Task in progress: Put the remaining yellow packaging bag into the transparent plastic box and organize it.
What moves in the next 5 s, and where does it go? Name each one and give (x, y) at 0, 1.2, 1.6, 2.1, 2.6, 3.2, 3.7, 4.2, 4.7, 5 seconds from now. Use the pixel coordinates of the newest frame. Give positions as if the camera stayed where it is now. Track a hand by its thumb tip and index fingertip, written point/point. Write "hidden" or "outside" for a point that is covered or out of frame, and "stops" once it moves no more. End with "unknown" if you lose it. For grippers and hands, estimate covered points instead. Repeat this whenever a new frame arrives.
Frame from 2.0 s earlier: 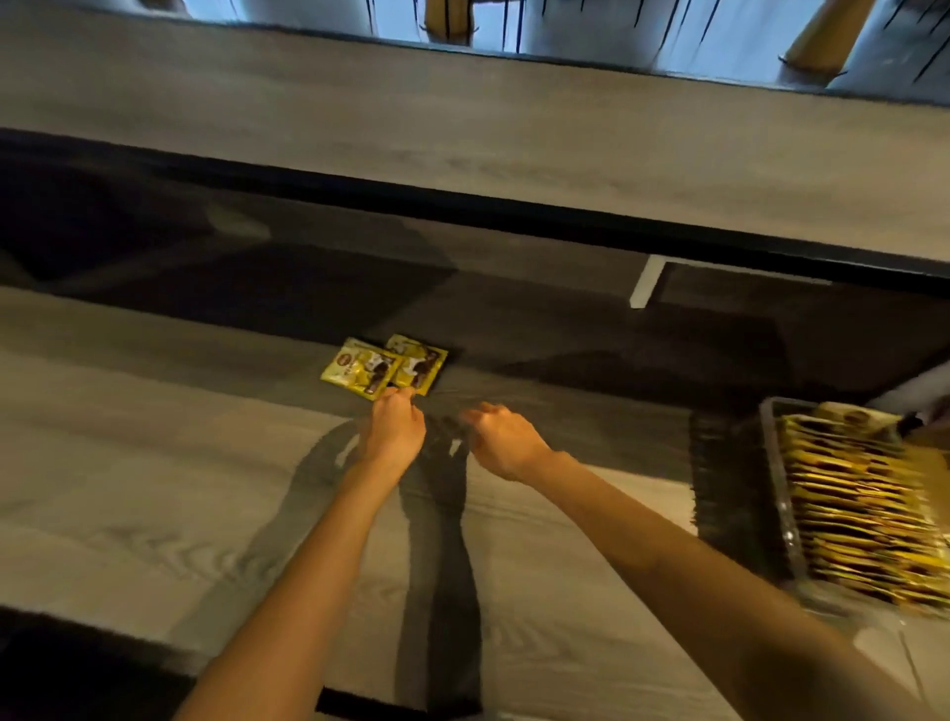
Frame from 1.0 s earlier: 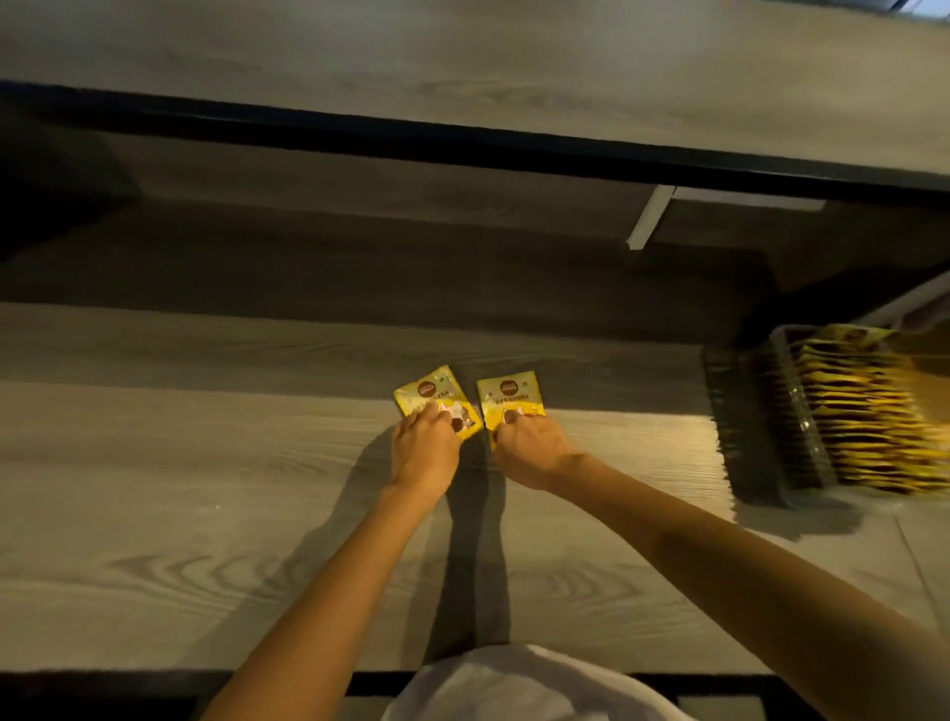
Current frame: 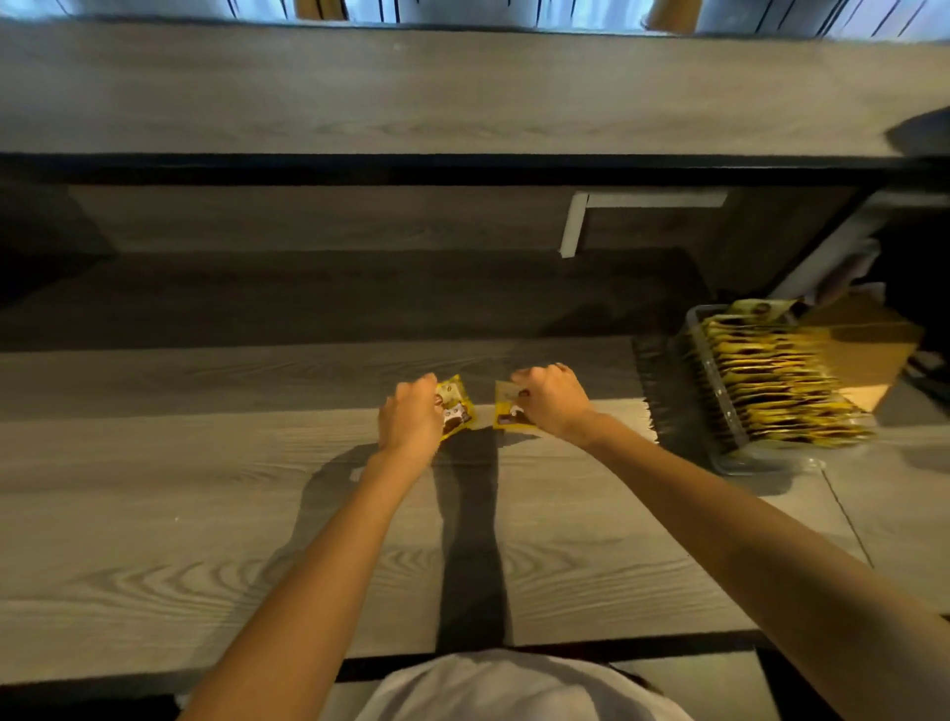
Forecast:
yellow sachet: (451, 406) (786, 274) (781, 281) (752, 307) hidden hidden hidden hidden hidden hidden
yellow sachet: (515, 406) (827, 271) (822, 280) (795, 299) hidden hidden hidden hidden hidden hidden
left hand: (428, 400)/(429, 390) (747, 274)/(755, 269) (749, 277)/(751, 269) (721, 319)/(719, 309) (733, 318)/(722, 321) (790, 363)/(780, 344) (797, 437)/(792, 409) (780, 430)/(788, 408) (794, 406)/(783, 384) (774, 415)/(768, 400)
right hand: (521, 392)/(513, 378) (829, 280)/(812, 264) (825, 286)/(815, 279) (797, 303)/(773, 296) (779, 300)/(759, 301) (820, 378)/(808, 342) (838, 449)/(826, 426) (824, 441)/(802, 419) (855, 406)/(840, 399) (839, 412)/(817, 402)

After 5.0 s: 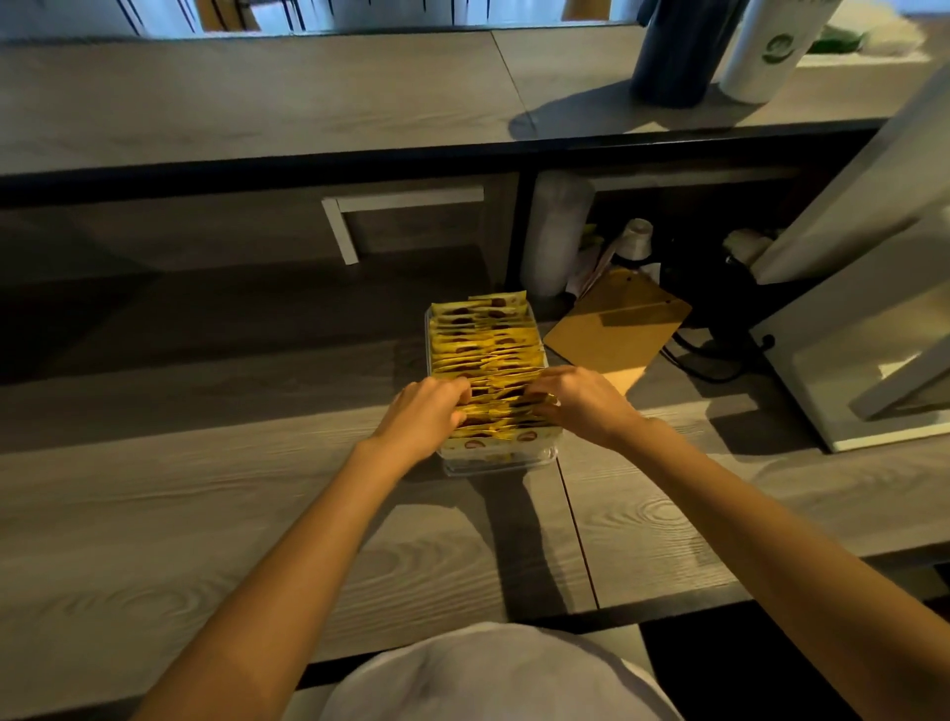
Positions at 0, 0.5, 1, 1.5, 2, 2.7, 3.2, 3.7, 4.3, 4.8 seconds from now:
left hand: (465, 414)/(469, 399) (462, 410)/(472, 403) (479, 407)/(474, 406) (467, 390)/(469, 373) (465, 383)/(476, 380) (480, 396)/(480, 377) (460, 370)/(465, 352) (456, 358)/(466, 358) (459, 324)/(461, 323) (456, 356)/(472, 339)
right hand: (531, 404)/(523, 395) (518, 401)/(511, 397) (521, 396)/(520, 398) (523, 384)/(515, 372) (516, 379)/(504, 363) (514, 385)/(510, 380) (520, 364)/(510, 345) (516, 349)/(508, 346) (513, 329)/(516, 333) (508, 338)/(497, 326)

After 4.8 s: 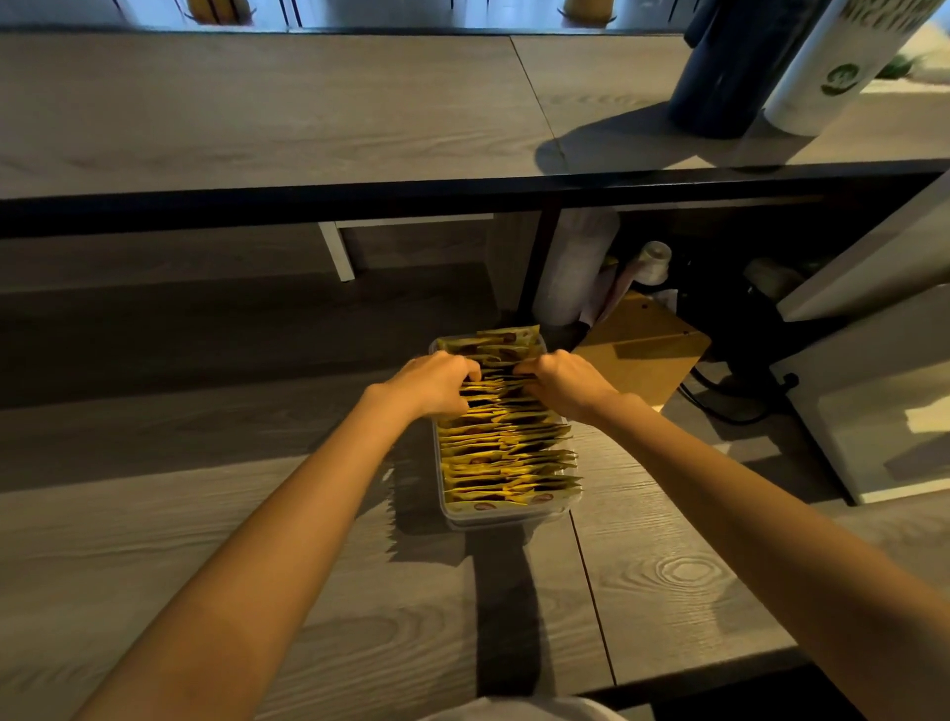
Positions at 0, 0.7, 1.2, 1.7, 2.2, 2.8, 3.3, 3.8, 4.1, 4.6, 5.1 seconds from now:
left hand: (465, 401)/(481, 379) (473, 382)/(481, 371) (461, 364)/(463, 355) (462, 358)/(461, 364) (489, 385)/(470, 344) (479, 362)/(466, 323) (490, 456)/(476, 407) (483, 427)/(462, 381) (490, 421)/(463, 376) (457, 452)/(419, 410) (454, 487)/(449, 472)
right hand: (522, 380)/(508, 364) (516, 377)/(515, 370) (517, 353)/(503, 334) (517, 354)/(506, 340) (507, 376)/(505, 339) (503, 356)/(504, 319) (528, 440)/(526, 400) (522, 417)/(527, 375) (520, 415)/(526, 374) (570, 461)/(592, 424) (564, 479)/(546, 468)

